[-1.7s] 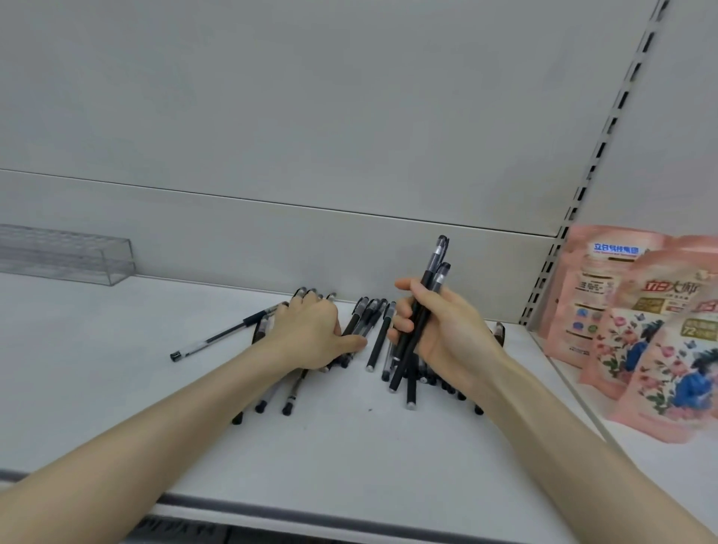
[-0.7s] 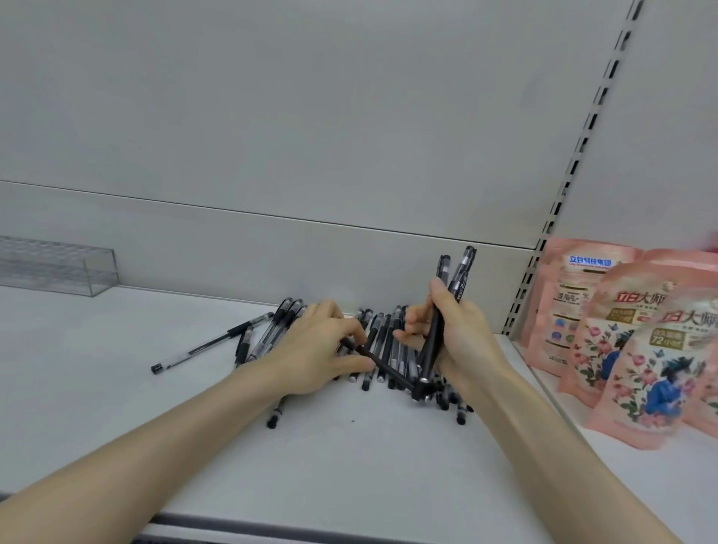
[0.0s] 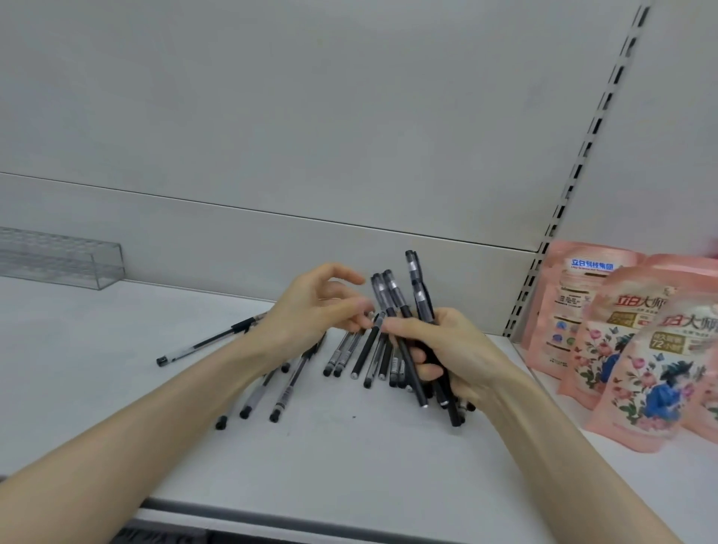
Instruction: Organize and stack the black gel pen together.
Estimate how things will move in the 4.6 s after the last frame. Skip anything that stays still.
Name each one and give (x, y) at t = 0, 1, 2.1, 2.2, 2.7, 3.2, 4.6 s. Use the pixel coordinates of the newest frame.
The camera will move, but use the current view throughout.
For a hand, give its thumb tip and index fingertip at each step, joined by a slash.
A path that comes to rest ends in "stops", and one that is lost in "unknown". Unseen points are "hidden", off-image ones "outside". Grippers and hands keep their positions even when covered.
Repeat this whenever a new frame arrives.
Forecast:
bunch of solid black gel pens: (421, 337) (437, 325) (437, 328) (437, 329) (445, 322) (386, 334) (488, 331)
left hand: (369, 305)/(368, 288) (392, 327)/(375, 350) (392, 365)/(356, 358) (387, 362)/(355, 365) (406, 335)/(391, 354) (399, 267)/(398, 256) (423, 323)/(403, 340)
right hand: (380, 324)/(389, 336) (395, 290)/(408, 311) (403, 298)/(395, 307) (404, 298)/(397, 310) (410, 282)/(409, 303) (344, 332)/(353, 344) (453, 315)/(452, 333)

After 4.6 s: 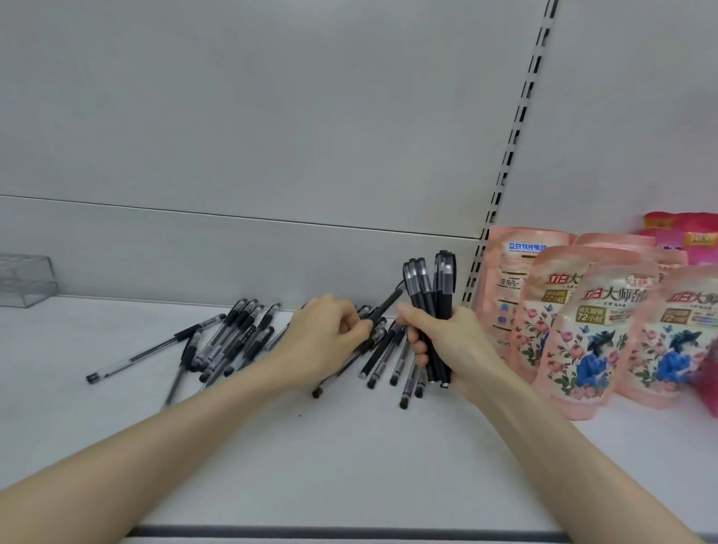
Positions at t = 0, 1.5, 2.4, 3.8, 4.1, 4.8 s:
bunch of solid black gel pens: (432, 317) (425, 320) (418, 320) (412, 317) (359, 327) (322, 351)
left hand: (370, 315)/(351, 334) (351, 360)/(358, 339) (331, 337)/(328, 345) (367, 330)/(355, 354) (329, 266)/(340, 277) (363, 314)/(358, 290)
right hand: (397, 305)/(399, 323) (393, 293)/(395, 309) (382, 298)/(385, 301) (370, 294)/(384, 321) (320, 316)/(325, 324) (276, 370)/(283, 371)

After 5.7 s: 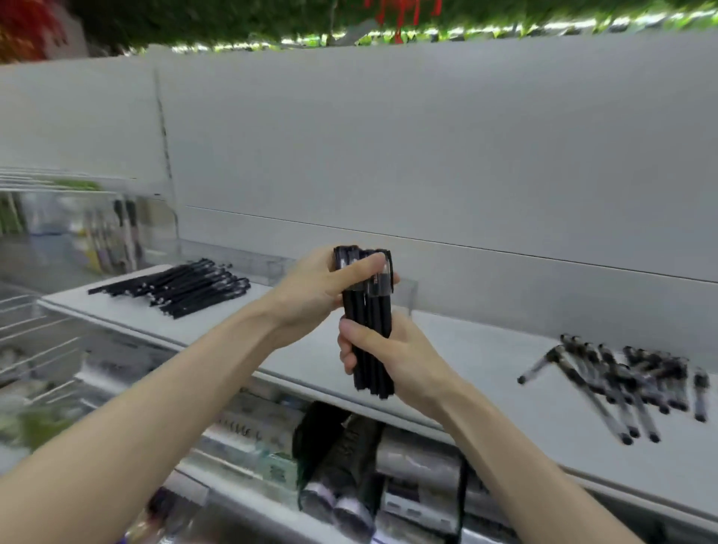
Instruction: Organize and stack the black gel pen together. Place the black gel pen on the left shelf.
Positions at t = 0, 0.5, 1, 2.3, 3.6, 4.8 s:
bunch of solid black gel pens: (368, 320) (165, 268) (152, 250) (155, 268) (138, 272) hidden
bunch of clear-barrel black gel pens: (595, 381) (595, 381) (595, 381) (595, 381) (595, 381) (612, 386)
left hand: (386, 261)/(391, 271) (173, 225)/(185, 249) (182, 224)/(186, 244) (172, 264)/(195, 254) (319, 294)/(323, 303) (654, 378)/(590, 350)
right hand: (341, 323)/(343, 333) (157, 271)/(161, 270) (146, 244)/(173, 249) (176, 254)/(227, 262) (374, 303)/(381, 311) (651, 370)/(655, 374)

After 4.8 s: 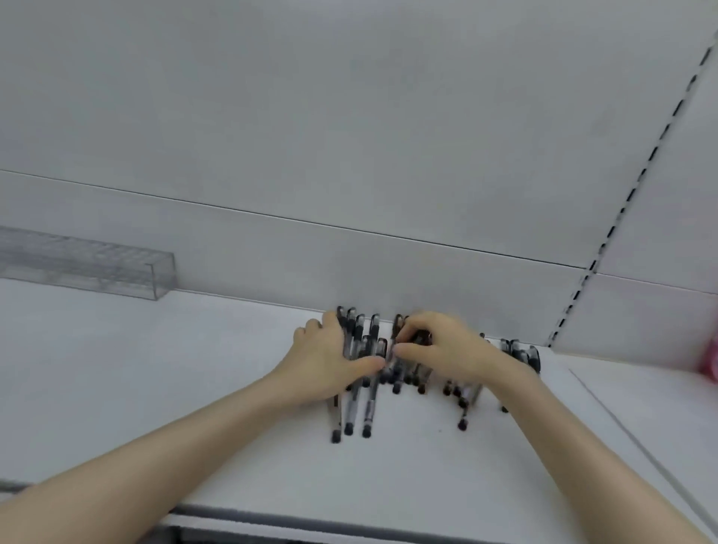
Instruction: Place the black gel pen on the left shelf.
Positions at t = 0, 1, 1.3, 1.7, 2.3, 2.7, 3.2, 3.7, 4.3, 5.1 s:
bunch of clear-barrel black gel pens: (356, 365) (381, 359) (401, 303) (419, 279) (488, 255) (404, 299) (397, 308) (417, 324) (438, 347) (480, 328)
left hand: (385, 354)/(343, 327) (399, 357)/(397, 342) (418, 306)/(420, 264) (421, 306)/(424, 276) (371, 282)/(374, 286) (348, 216)/(354, 219) (318, 198)/(339, 228) (385, 259)/(383, 225) (450, 302)/(465, 272) (407, 287)/(400, 268)
right hand: (390, 344)/(397, 346) (414, 351)/(420, 314) (425, 283)/(417, 266) (394, 245)/(374, 255) (472, 215)/(468, 228) (349, 279)/(360, 291) (352, 279)/(361, 301) (373, 297)/(365, 286) (383, 350)/(390, 337) (429, 310)/(441, 332)

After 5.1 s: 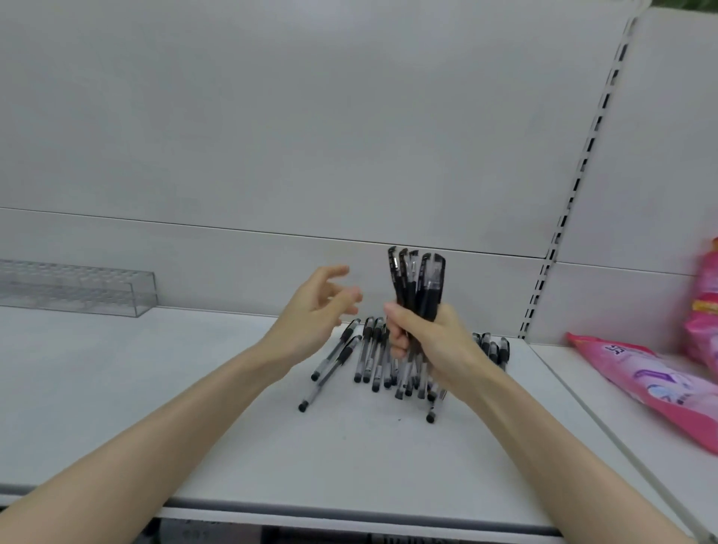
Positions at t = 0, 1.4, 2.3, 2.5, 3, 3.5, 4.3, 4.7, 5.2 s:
bunch of clear-barrel black gel pens: (416, 314) (433, 318) (411, 313) (390, 316) (381, 324) (373, 332) (229, 320) outside outside
left hand: (360, 284)/(356, 267) (366, 323)/(355, 336) (357, 276)/(371, 285) (363, 269)/(382, 269) (395, 290)/(402, 264) (404, 311)/(408, 279) (233, 261)/(240, 220) outside outside
right hand: (381, 304)/(391, 323) (399, 306)/(409, 324) (373, 296)/(374, 313) (347, 320)/(352, 312) (337, 340)/(339, 324) (335, 372)/(343, 358) (185, 348)/(194, 347) outside outside

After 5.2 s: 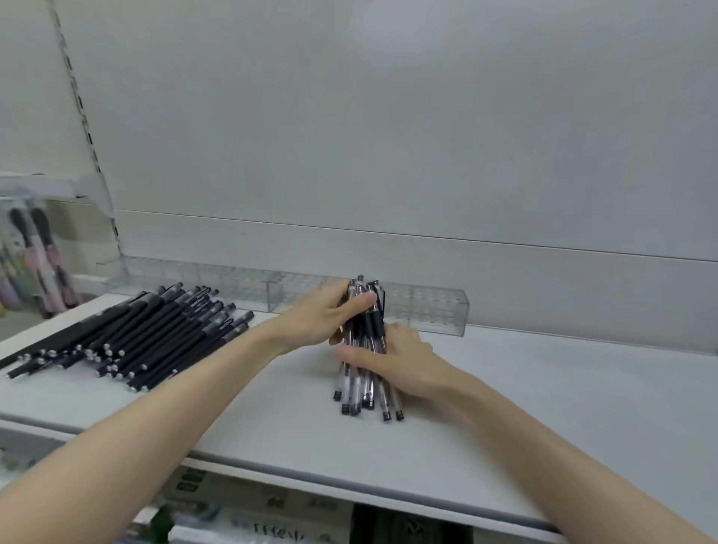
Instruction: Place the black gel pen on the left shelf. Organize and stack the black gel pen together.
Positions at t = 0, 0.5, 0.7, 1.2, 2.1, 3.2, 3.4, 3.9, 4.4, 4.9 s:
bunch of clear-barrel black gel pens: (366, 348) (380, 370) (382, 369) (381, 359) (381, 359) hidden hidden hidden hidden hidden
left hand: (377, 292)/(365, 315) (368, 317)/(361, 309) (364, 348)/(366, 314) (372, 321)/(364, 317) outside outside outside outside outside outside
right hand: (332, 346)/(340, 348) (375, 337)/(403, 322) (375, 341)/(398, 320) (404, 331)/(423, 323) outside outside outside outside outside outside

